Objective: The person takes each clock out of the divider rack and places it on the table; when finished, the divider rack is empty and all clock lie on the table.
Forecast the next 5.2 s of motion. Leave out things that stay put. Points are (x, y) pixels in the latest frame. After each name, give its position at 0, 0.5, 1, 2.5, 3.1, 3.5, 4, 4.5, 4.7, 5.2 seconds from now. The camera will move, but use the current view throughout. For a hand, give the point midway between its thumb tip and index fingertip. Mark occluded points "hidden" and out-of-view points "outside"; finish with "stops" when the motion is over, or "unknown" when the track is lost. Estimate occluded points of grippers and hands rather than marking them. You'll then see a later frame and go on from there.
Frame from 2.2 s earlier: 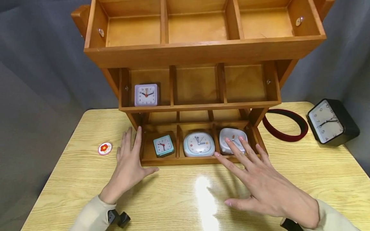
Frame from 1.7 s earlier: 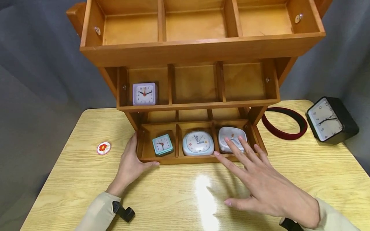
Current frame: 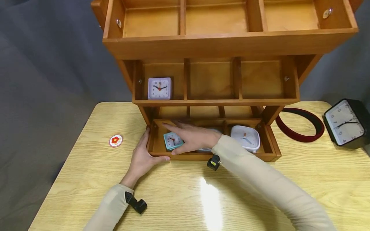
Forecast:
small teal square clock: (173, 141) (173, 141) (172, 142) (172, 137) (174, 136) (175, 147) (173, 160) (170, 172) (168, 178) (167, 180)
right hand: (169, 137) (169, 139) (170, 143) (169, 141) (171, 141) (171, 153) (168, 164) (167, 176) (166, 181) (166, 183)

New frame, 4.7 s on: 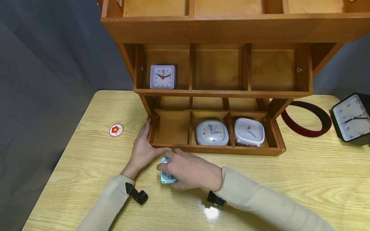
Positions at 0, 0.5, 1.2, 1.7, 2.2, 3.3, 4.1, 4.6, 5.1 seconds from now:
right hand: (167, 174) (168, 176) (168, 177) (166, 176) (170, 170) (209, 135) (213, 130) (208, 130) (206, 136)

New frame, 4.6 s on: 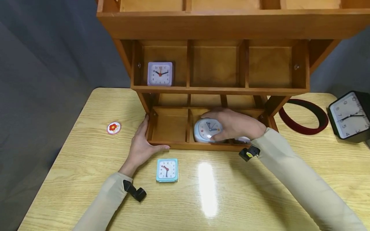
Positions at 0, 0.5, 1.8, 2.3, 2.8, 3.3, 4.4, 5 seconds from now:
light blue oval clock: (209, 130) (208, 131) (208, 130) (208, 126) (209, 131) (207, 148) (198, 173) (197, 173)
right hand: (206, 128) (204, 134) (202, 131) (202, 129) (204, 134) (201, 151) (192, 178) (191, 177)

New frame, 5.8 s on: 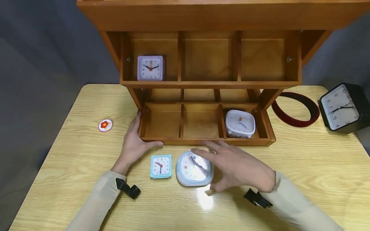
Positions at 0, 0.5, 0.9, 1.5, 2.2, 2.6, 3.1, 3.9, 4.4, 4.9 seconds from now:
right hand: (199, 168) (224, 157) (244, 142) (247, 132) (241, 123) (237, 122) (230, 123) (227, 123) (227, 123) (229, 119)

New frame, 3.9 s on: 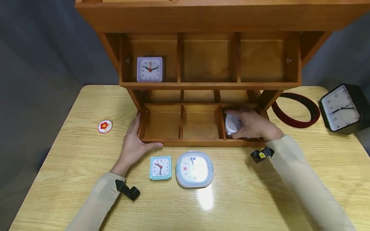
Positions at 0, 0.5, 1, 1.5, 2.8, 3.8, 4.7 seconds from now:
white rounded square clock: (238, 124) (239, 123) (239, 121) (239, 122) (237, 155) (234, 167) (236, 167)
right hand: (227, 124) (227, 124) (228, 120) (229, 121) (227, 155) (221, 167) (229, 163)

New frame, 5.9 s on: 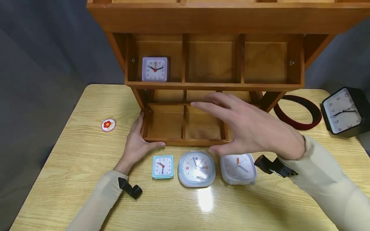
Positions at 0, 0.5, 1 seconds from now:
right hand: (200, 127) (187, 117) (164, 95)

